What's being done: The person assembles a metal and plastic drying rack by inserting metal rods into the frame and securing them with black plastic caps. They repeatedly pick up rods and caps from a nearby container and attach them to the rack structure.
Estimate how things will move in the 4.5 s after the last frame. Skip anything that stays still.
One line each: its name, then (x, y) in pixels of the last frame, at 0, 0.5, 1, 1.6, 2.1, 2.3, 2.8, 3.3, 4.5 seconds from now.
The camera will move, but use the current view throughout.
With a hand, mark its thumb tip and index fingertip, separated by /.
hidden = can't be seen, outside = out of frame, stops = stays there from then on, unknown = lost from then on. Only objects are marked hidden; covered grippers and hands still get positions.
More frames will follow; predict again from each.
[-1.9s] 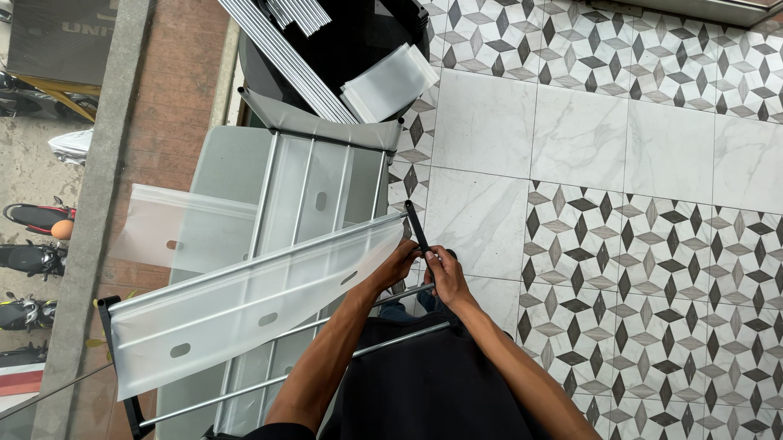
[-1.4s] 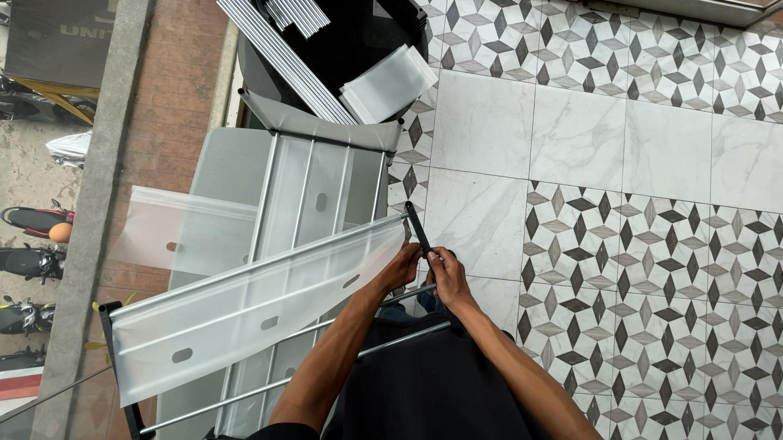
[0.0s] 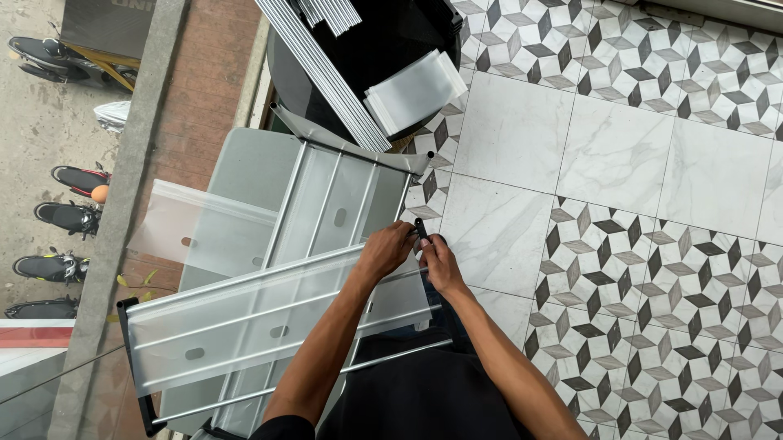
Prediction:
black plastic side bracket: (440, 279) (436, 278) (428, 273) (436, 272) (470, 282) (472, 283) (502, 288) (497, 258) (528, 91)
long translucent plastic panel: (275, 318) (277, 329) (274, 335) (278, 334) (283, 335) (285, 327) (291, 316) (293, 285) (293, 285)
shelf frame of metal rods with black bracket: (279, 334) (279, 344) (278, 350) (280, 347) (291, 347) (290, 339) (294, 328) (300, 297) (300, 297)
long metal rod: (302, 380) (307, 387) (309, 392) (312, 390) (328, 384) (318, 381) (318, 373) (328, 354) (328, 354)
left hand: (414, 235)/(409, 235) (411, 236)/(406, 238) (398, 232)/(395, 233) (410, 235)/(407, 237) (426, 228)/(412, 231) (434, 229)/(423, 230) (422, 215)/(422, 201) (482, 256)/(482, 233) (531, 93)/(514, 88)
right hand: (424, 238)/(420, 252) (421, 242)/(418, 226) (408, 237)/(405, 220) (421, 237)/(419, 224) (463, 234)/(459, 222) (464, 231)/(459, 219) (503, 228)/(483, 221) (503, 273)/(482, 270) (543, 104)/(530, 107)

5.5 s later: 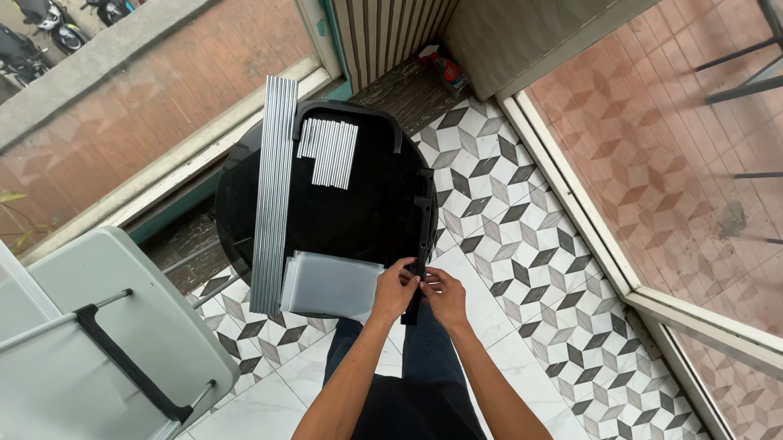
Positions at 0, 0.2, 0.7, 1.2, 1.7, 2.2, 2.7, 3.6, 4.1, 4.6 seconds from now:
black plastic side bracket: (421, 259) (422, 230) (420, 207) (418, 203) (426, 218) (426, 218) (426, 218) hidden hidden hidden
left hand: (417, 282)/(414, 263) (420, 249)/(417, 233) (419, 223)/(417, 209) (418, 221)/(414, 209) (407, 240)/(402, 228) (391, 381)/(388, 367) outside outside outside outside
right hand: (419, 287)/(423, 272) (424, 257)/(426, 244) (424, 233)/(423, 220) (423, 231)/(423, 218) (435, 241)/(433, 229) (411, 324)/(406, 316) outside outside outside outside

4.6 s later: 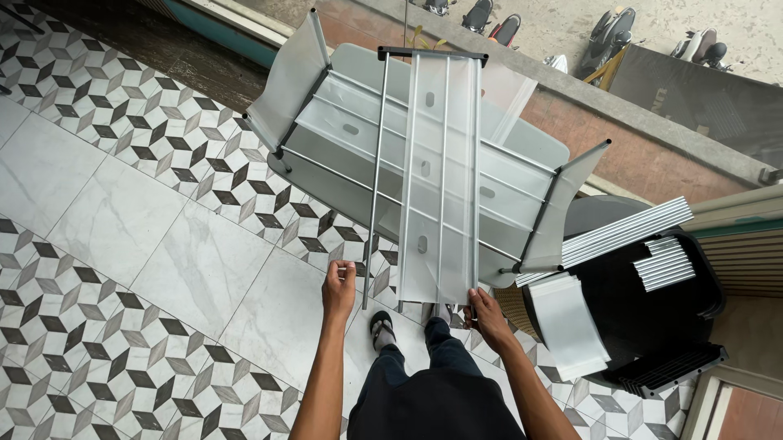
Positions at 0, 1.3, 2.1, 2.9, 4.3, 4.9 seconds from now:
long translucent plastic panel: (440, 178) (434, 263) (477, 437) outside (338, 338) (411, 307)
long metal rod: (376, 178) (364, 187) (359, 190) stops
left hand: (353, 263)/(355, 274) (361, 238)/(372, 252) (359, 238)/(371, 246) (394, 402)/(392, 384) (305, 308)/(312, 295) (360, 312)/(369, 302)
right hand: (472, 288)/(468, 303) (477, 392)/(472, 410) outside outside outside (421, 412)/(423, 410)

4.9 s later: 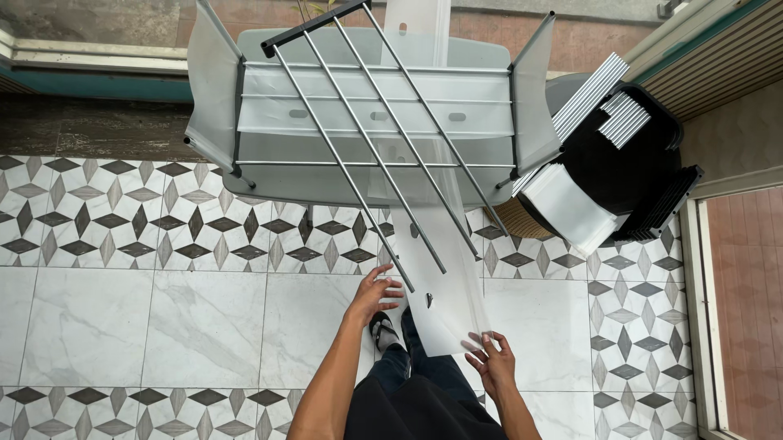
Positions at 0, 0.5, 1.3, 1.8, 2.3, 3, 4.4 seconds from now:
long translucent plastic panel: (434, 251) (420, 167) (403, 127) stops
shelf frame of metal rods with black bracket: (391, 137) (391, 137) (391, 137) (391, 137) (391, 137) (384, 138) (419, 178)
long metal rod: (344, 169) (344, 169) (344, 169) (344, 169) (344, 169) (344, 164) (389, 213)
partly assembled rack with translucent panels: (377, 122) (377, 122) (377, 122) (377, 122) (377, 122) (377, 122) (348, 105)
left hand: (392, 276)/(393, 266) (404, 261)/(403, 256) (382, 208)/(381, 201) (381, 198)/(382, 192) (356, 207)/(360, 204) (345, 189)/(353, 187) (212, 162)/(212, 161)
right hand: (485, 334)/(484, 332) (454, 262)/(453, 259) (480, 294)/(475, 302) (465, 304)/(455, 310) (472, 269)/(464, 277) (383, 239)/(381, 237) (426, 237)/(425, 242)

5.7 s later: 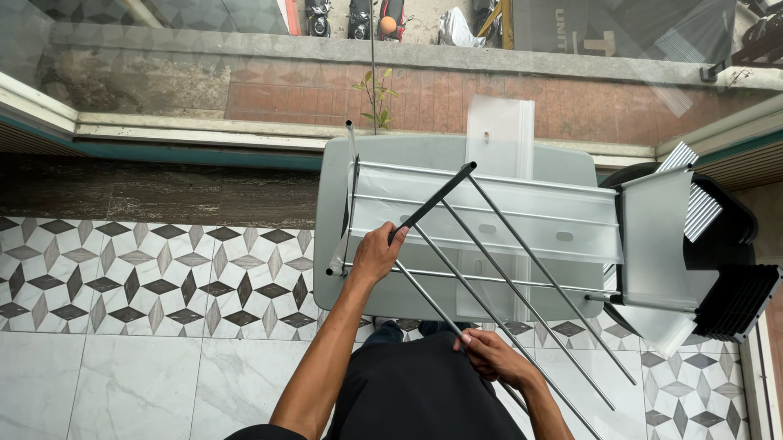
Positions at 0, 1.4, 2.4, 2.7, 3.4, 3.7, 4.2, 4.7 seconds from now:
shelf frame of metal rods with black bracket: (508, 287) (498, 287) (502, 276) (502, 279) (489, 240) (481, 234) (463, 228) (463, 228)
long metal rod: (471, 345) (458, 330) (459, 322) (455, 328) (462, 356) (479, 371) (715, 417) outside
left hand: (406, 228)/(396, 243) (419, 194)/(410, 212) (422, 185)/(414, 203) (426, 183)/(418, 200) (390, 139)/(383, 135) (398, 144)/(393, 122) (497, 366)/(506, 362) outside
right hand: (466, 332)/(459, 350) (451, 328)/(457, 344) (453, 321)/(462, 341) (454, 320)/(459, 343) (461, 373)/(463, 399) (474, 390)/(470, 409) outside/(609, 432) outside

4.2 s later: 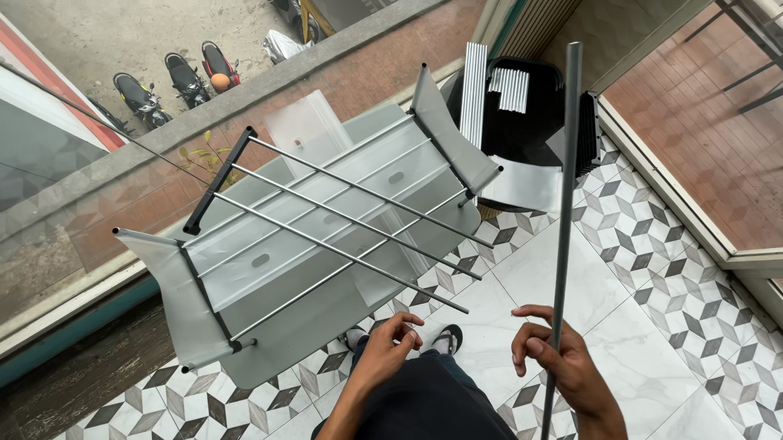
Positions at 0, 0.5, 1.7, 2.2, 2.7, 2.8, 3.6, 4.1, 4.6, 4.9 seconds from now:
long metal rod: (563, 257) (667, 294) (547, 69) (534, 39) (471, 95) (465, 100) (463, 115) stops
left hand: (413, 328)/(420, 318) (567, 353)/(571, 351) (616, 111)/(607, 100) (550, 105)/(541, 88) (477, 141)/(470, 126) (470, 145)/(463, 130) stops
right hand: (525, 331)/(511, 321) (655, 360)/(636, 362) (619, 193)/(609, 199) (631, 158)/(622, 162) (550, 157)/(545, 146) (538, 154)/(536, 136) (524, 156)/(523, 129) stops

